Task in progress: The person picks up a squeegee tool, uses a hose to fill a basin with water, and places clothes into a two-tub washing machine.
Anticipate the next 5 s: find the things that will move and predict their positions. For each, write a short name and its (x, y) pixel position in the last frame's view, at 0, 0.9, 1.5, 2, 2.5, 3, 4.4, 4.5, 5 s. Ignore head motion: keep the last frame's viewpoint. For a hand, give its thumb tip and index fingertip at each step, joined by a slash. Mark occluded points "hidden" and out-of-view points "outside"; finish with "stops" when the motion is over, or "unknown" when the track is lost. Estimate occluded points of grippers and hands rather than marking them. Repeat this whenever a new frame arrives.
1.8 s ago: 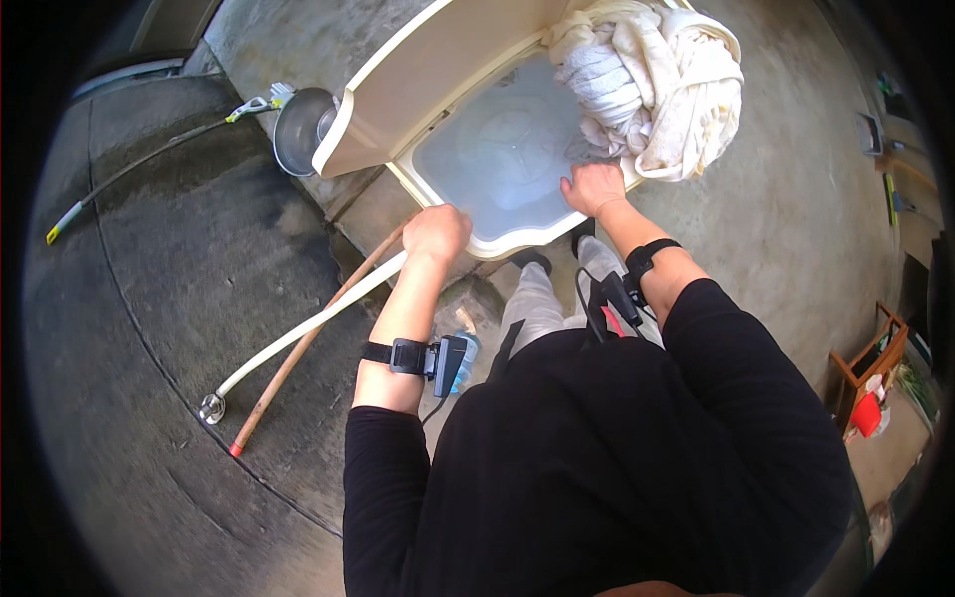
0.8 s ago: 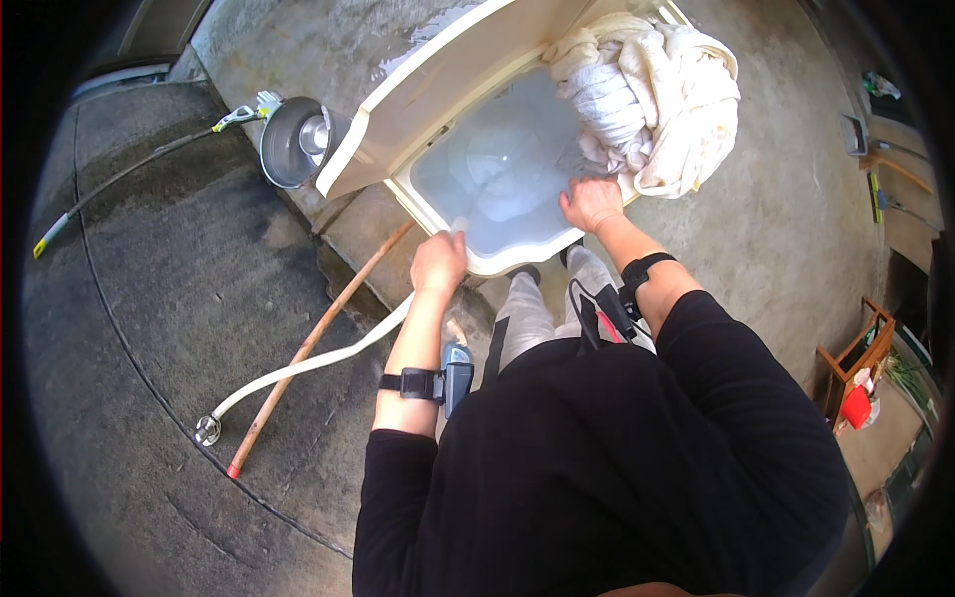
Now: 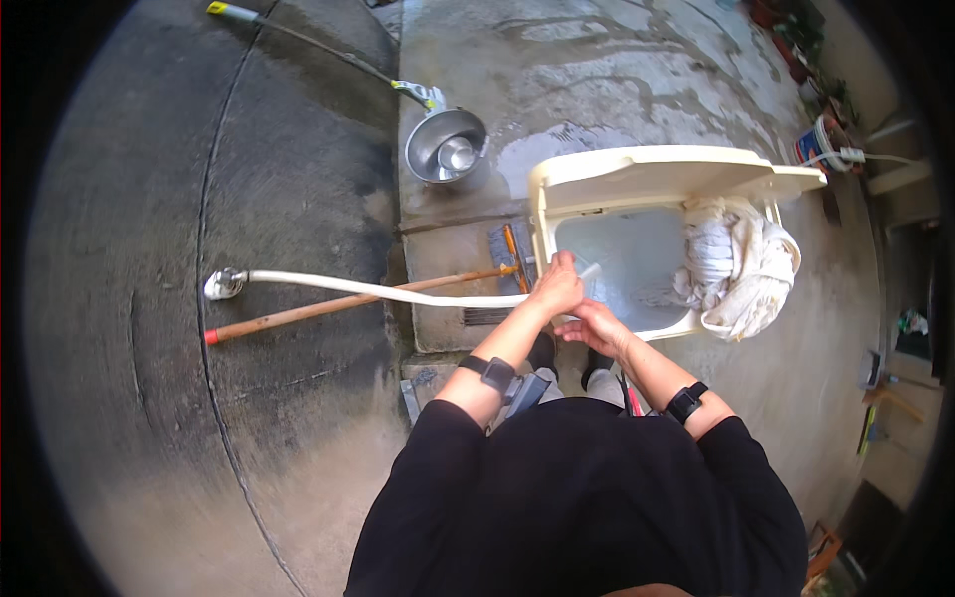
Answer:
white water hose: (410, 297) (419, 289) (410, 286) (444, 279) (545, 263) (474, 274) (478, 277) (456, 277) (499, 272)
left hand: (577, 274)/(565, 254) (230, 258)/(237, 265) (545, 285)/(552, 265) (550, 276)/(531, 274) (547, 269)/(528, 268) (562, 276)/(544, 275) (564, 270)/(560, 264) (561, 269)/(559, 262) (557, 265)/(557, 253)
right hand: (572, 300)/(564, 304) (586, 267)/(575, 279) (580, 271)/(568, 283) (755, 404)/(753, 401) unknown

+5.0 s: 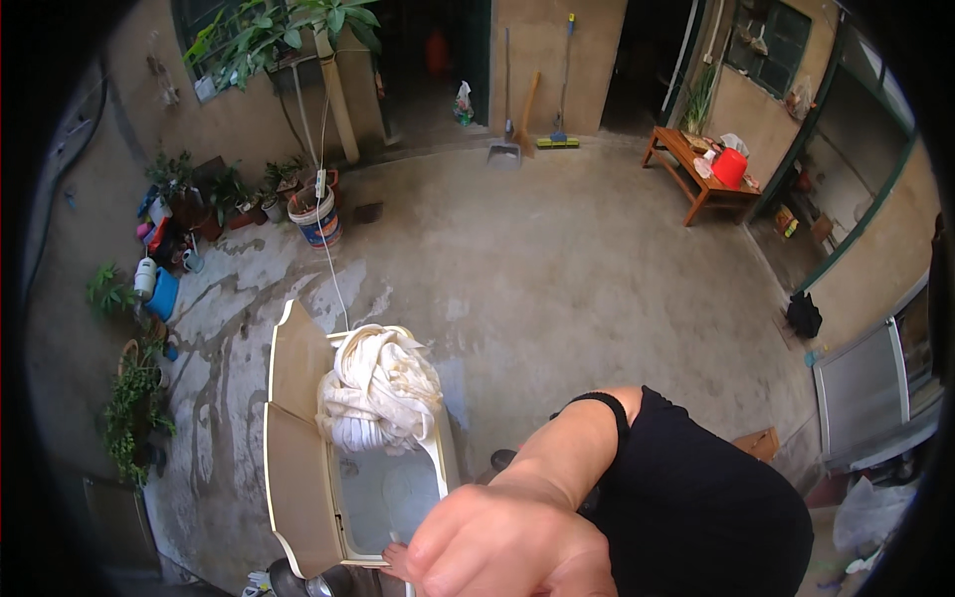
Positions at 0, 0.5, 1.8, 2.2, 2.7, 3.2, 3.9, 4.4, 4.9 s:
white water hose: (409, 588) (410, 591) (410, 595) (410, 595) outside stops
right hand: outside outside outside outside (507, 383)/(505, 379) (630, 430)/(627, 426) (614, 414)/(609, 407) (601, 414)/(598, 411) (603, 416)/(601, 413)

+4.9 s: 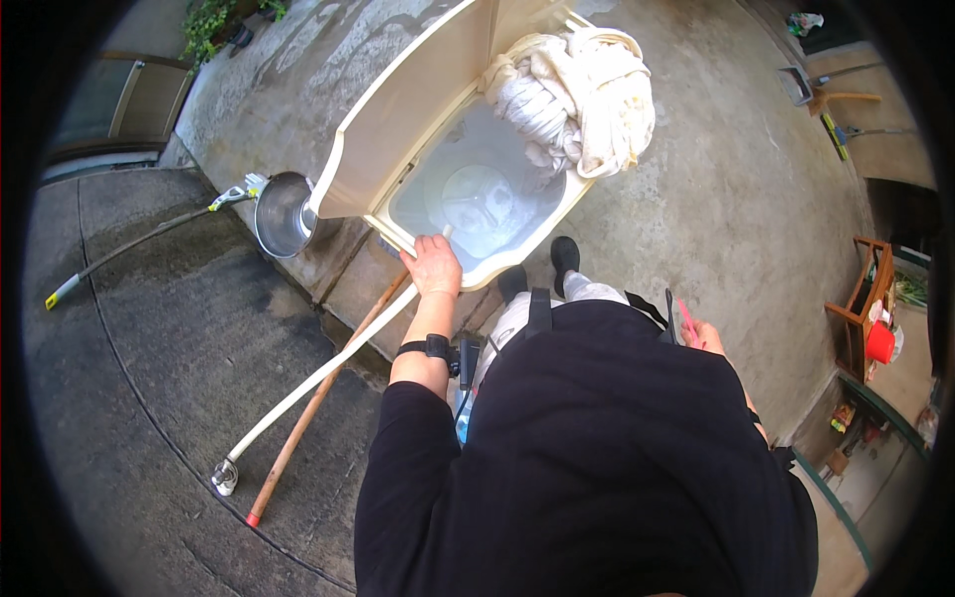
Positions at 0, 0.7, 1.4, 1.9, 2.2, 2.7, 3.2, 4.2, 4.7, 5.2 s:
bundle of white laundry: (575, 101) (575, 101) (575, 101) (573, 98) (581, 105) (584, 112) (578, 112) (753, 89) (707, 97) (604, 100)
right hand: (686, 327)/(685, 321) (680, 329)/(679, 325) (594, 147)/(621, 72) (579, 105)/(552, 73) (621, 109)/(616, 90) (620, 117)/(609, 89) (584, 96)/(577, 78) unknown

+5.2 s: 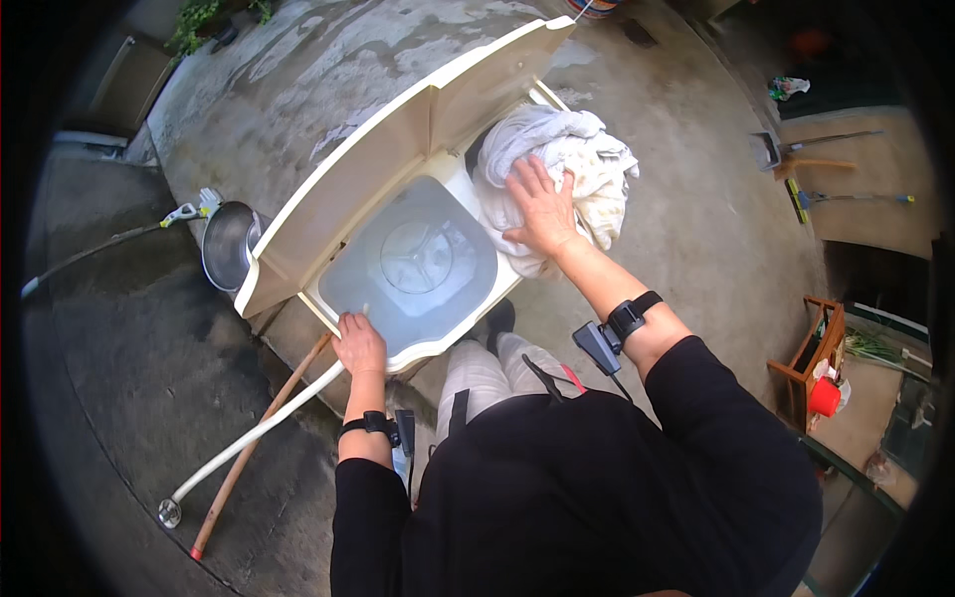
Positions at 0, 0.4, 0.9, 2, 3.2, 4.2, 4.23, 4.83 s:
white water hose: (272, 421) (265, 426) (267, 424) (266, 419) (270, 437) (260, 450) (260, 448) (263, 463)
bundle of white laundry: (555, 182) (560, 181) (563, 175) (767, 337) (759, 317) (612, 271) stops
left hand: (366, 323)/(361, 317) (371, 323)/(366, 317) (371, 321)/(367, 316) (360, 324)/(353, 316) (359, 334)/(354, 327) (368, 345)/(364, 338) (371, 344)/(366, 337) (397, 366)/(388, 368)
right hand: (514, 227)/(513, 173) (537, 216)/(532, 167) (530, 194)/(522, 155) (840, 383)/(854, 351) (814, 346)/(823, 317) (667, 265)/(646, 246) (657, 265)/(636, 247) (523, 320)/(508, 313)

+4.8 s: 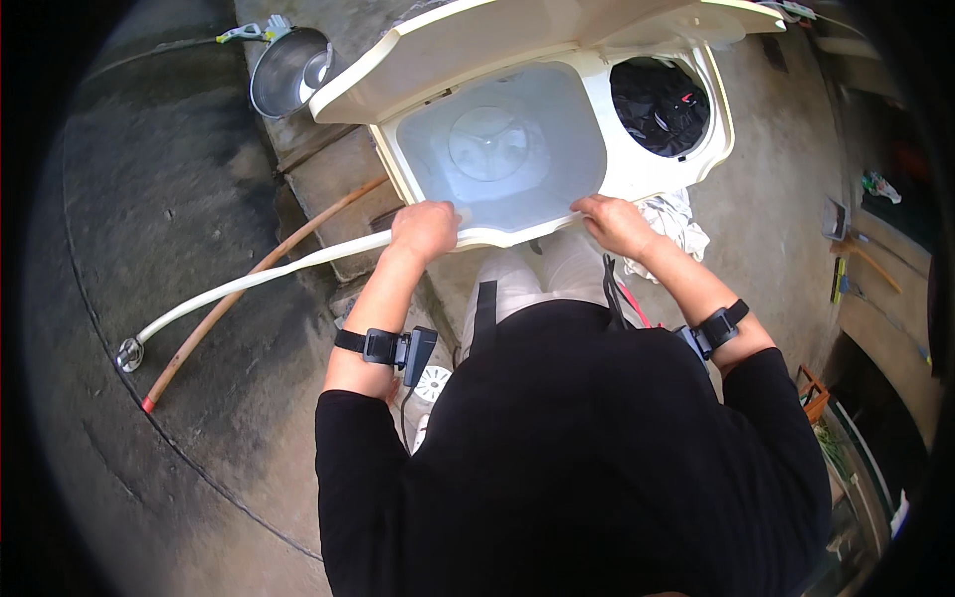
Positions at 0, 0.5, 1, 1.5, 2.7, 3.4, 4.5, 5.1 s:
white water hose: (276, 272) (266, 283) (295, 245) (301, 246) (303, 239) (298, 242) (308, 232) (279, 232)
metal tap: (128, 354) (128, 354) (134, 341) (144, 322) (142, 326) (141, 325) (150, 301) (150, 301)
left hand: (460, 212)/(446, 213) (465, 224)/(446, 160) (142, 300)/(131, 296) (135, 325)/(132, 312) (121, 295)/(131, 307) (121, 296)/(131, 306) (229, 215)/(225, 198) (359, 186)/(365, 158)
right hand: (591, 217)/(579, 206) (458, 191)/(438, 201) (480, 153)/(461, 169) (465, 180)/(446, 188) (460, 185)/(443, 188) (436, 175)/(423, 175) (454, 180)/(437, 181) (446, 131)/(426, 142)

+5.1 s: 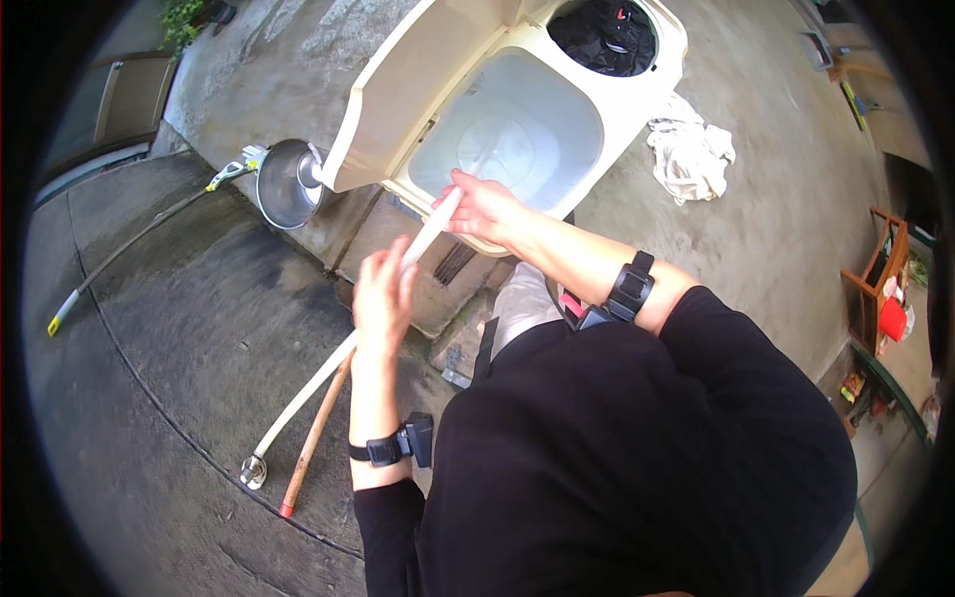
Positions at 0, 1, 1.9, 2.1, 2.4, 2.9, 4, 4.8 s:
white water hose: (346, 346) (380, 330) (382, 353) (369, 341) (377, 345) (374, 343) (362, 344) (363, 335)
black garment: (603, 37) (603, 37) (603, 37) (603, 37) (603, 37) (603, 37) (604, 40) outside
left hand: (402, 266)/(392, 238) (245, 464)/(243, 458) (481, 246)/(475, 219) (476, 226)/(467, 202) (487, 212)/(479, 208) (476, 211)/(469, 211) (454, 223)/(443, 216) (456, 208)/(447, 204)
right hand: (457, 168)/(445, 189) (506, 173)/(503, 194) (545, 203)/(544, 210) (565, 174)/(569, 169) (574, 173)/(582, 170) (573, 185)/(582, 185) (627, 61)/(611, 16) unknown

